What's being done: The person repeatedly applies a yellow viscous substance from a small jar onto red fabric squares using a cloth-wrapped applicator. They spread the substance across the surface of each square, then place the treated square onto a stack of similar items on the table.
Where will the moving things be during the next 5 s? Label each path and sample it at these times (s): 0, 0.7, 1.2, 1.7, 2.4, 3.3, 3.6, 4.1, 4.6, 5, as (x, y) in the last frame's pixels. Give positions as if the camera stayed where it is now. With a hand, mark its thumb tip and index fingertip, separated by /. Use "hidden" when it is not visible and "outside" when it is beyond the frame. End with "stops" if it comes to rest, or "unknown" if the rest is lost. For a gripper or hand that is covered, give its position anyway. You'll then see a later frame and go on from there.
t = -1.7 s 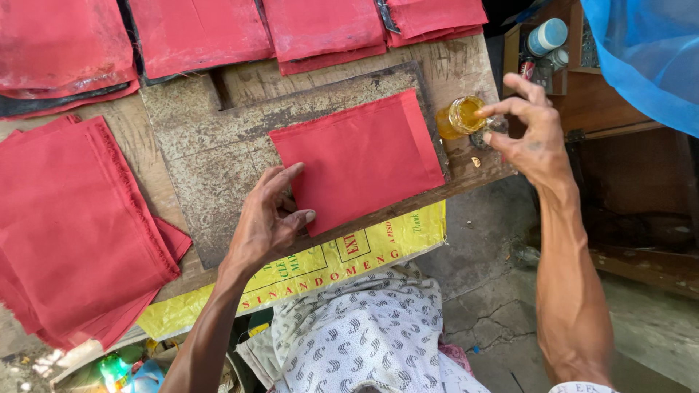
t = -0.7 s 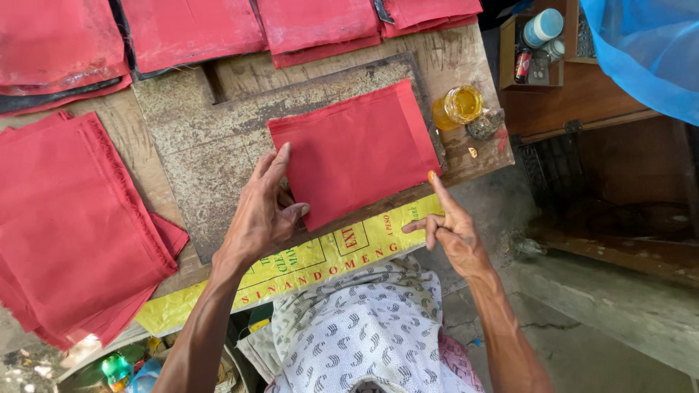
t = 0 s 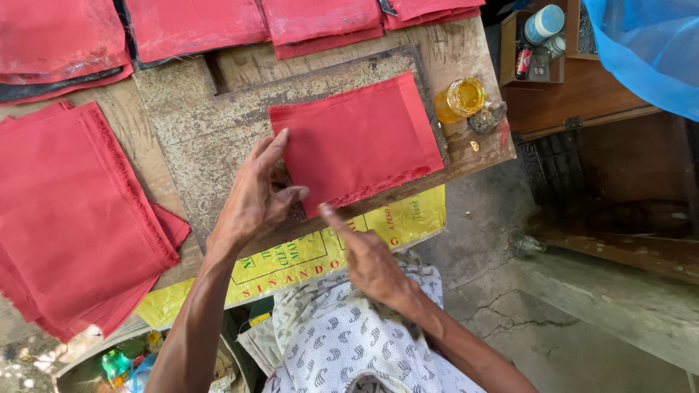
red fabric piece: (357, 145) (357, 145) (356, 151) (367, 150) (359, 94) (365, 117) stops
left hand: (306, 193)/(287, 126) (309, 163)/(288, 113) (292, 129)/(323, 132) (325, 137)/(347, 142) (363, 135)/(320, 70) (350, 177)/(331, 108) (349, 183)/(329, 110) (344, 186)/(331, 110) stops
right hand: (360, 240)/(348, 200) (346, 252)/(309, 209) (449, 222)/(444, 167) (350, 253)/(308, 209) (456, 168)/(420, 142) (427, 173)/(483, 141) (482, 143)/(490, 108) (481, 131)/(463, 111) (515, 135)/(500, 132) (421, 230)/(422, 172)

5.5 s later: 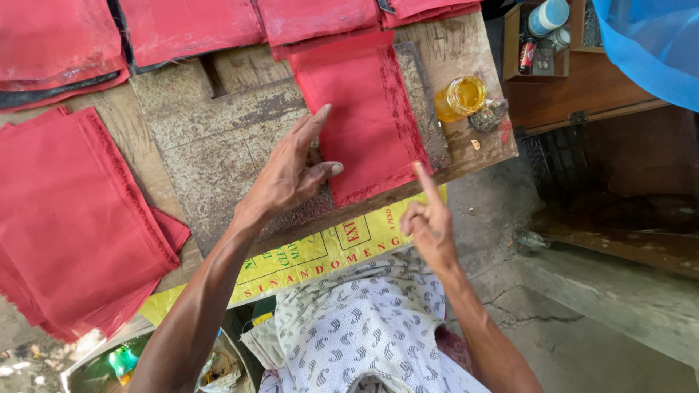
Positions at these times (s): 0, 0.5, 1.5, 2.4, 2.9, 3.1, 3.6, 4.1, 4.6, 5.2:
red fabric piece: (362, 118) (362, 118) (364, 120) (394, 134) (371, 84) (344, 117) (339, 138) (360, 150) stops
left hand: (340, 170)/(325, 105) (336, 152)/(302, 84) (345, 104)/(285, 38) (370, 93)/(409, 83) (327, 126)/(296, 70) (297, 167)/(272, 127) (282, 182)/(276, 154) (311, 197)/(294, 148) (312, 195)/(290, 141) (309, 193)/(289, 141)
right hand: (406, 221)/(411, 163) (420, 224)/(422, 171) (379, 226)/(357, 178) (408, 237)/(440, 186) (458, 168)/(445, 133) (439, 161)/(475, 131) (426, 156)/(468, 122) (444, 168)/(490, 135) (479, 138)/(471, 106) (501, 125)/(485, 105)

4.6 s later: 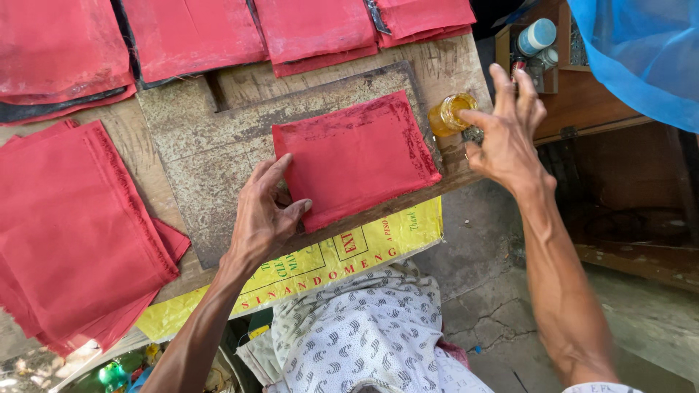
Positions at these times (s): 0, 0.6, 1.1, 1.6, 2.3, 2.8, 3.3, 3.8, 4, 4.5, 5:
left hand: (309, 204)/(289, 152) (306, 202)/(288, 151) (307, 204)/(288, 146) (307, 200)/(288, 147) (304, 184)/(292, 147) (306, 153)/(253, 100) (304, 154)/(267, 104) (298, 155)/(267, 99) (297, 156)/(265, 100) (300, 154)/(266, 100) (309, 156)/(294, 108)
right hand: (472, 151)/(463, 121) (492, 139)/(476, 120) (429, 228)/(423, 175) (357, 253)/(337, 212) (363, 247)/(336, 201) (479, 141)/(476, 124) (479, 139)/(469, 126) (409, 229)/(416, 173) (392, 240)/(399, 181) (336, 267)/(305, 218) (443, 226)/(431, 169)

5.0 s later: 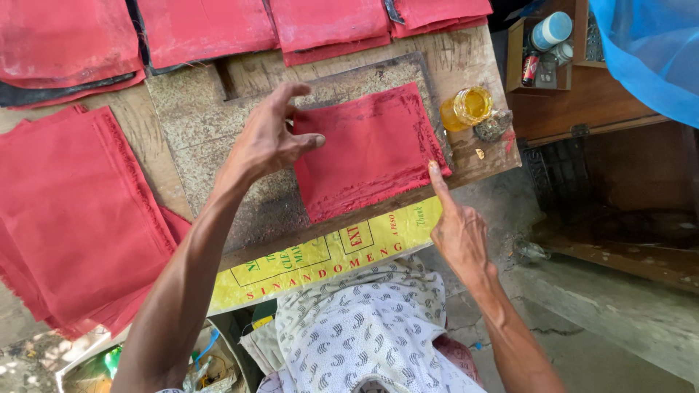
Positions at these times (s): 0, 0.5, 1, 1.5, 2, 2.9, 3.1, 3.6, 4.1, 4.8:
red fabric piece: (368, 152) (376, 150) (421, 130) (385, 89) (381, 83) (370, 115) stops
left hand: (317, 142)/(302, 92) (330, 122)/(336, 123) (447, 131)/(478, 54) (405, 110)/(356, 14) (367, 152)/(332, 61) (355, 179)/(330, 114) (357, 185)/(330, 116) (354, 188)/(332, 112) (354, 185)/(331, 111) (348, 183)/(333, 110)
right hand: (451, 217)/(441, 159) (342, 260)/(317, 203) (426, 233)/(432, 186) (422, 167)/(373, 145) (440, 156)/(474, 114) (491, 155)/(513, 125) (493, 137)/(486, 106) (491, 124)/(473, 108) (499, 147)/(479, 123) (426, 229)/(426, 172)

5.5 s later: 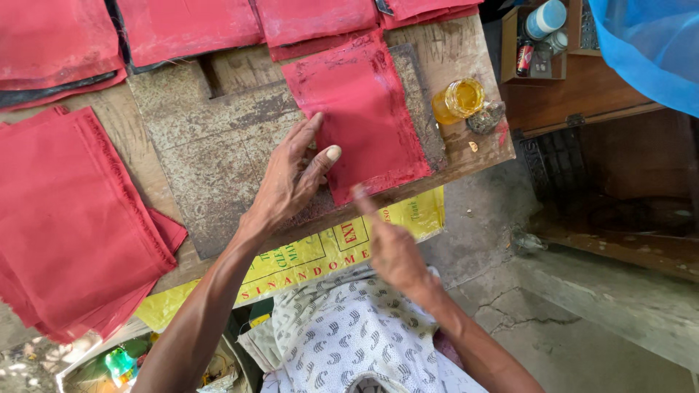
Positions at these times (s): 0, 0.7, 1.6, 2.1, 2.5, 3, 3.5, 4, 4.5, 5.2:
red fabric piece: (358, 118) (358, 118) (358, 118) (368, 131) (361, 139) (277, 68) outside outside outside outside
left hand: (339, 150)/(321, 110) (323, 124)/(288, 80) (314, 104)/(258, 65) (333, 105)/(264, 55) (339, 99)/(283, 32) outside outside outside unknown
right hand: (385, 237)/(374, 183) (379, 232)/(357, 171) (422, 226)/(396, 175) (387, 251)/(374, 190) (408, 282)/(385, 217) outside outside outside outside outside

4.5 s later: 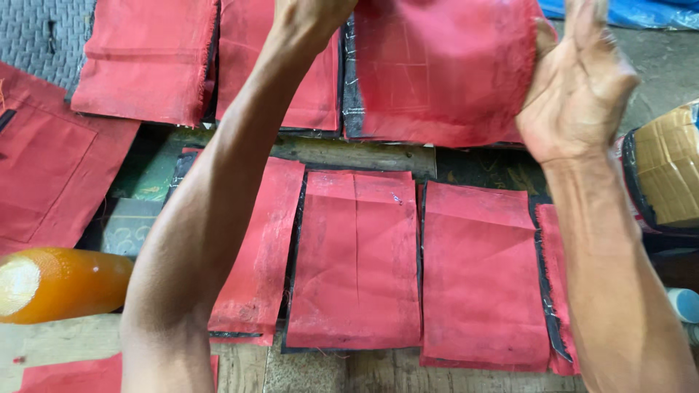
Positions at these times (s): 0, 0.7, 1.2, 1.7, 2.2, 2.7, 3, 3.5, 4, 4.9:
red fabric piece: (442, 60) (390, 67) (384, 76) (390, 81) (388, 94) (372, 81) (370, 61) (420, 195) stops
right hand: (583, 17)/outside (476, 51)/outside (412, 101)/(422, 26) (462, 58)/outside (519, 70)/outside (409, 125)/(425, 48) (411, 126)/(428, 53) (573, 158)/(625, 97) outside outside

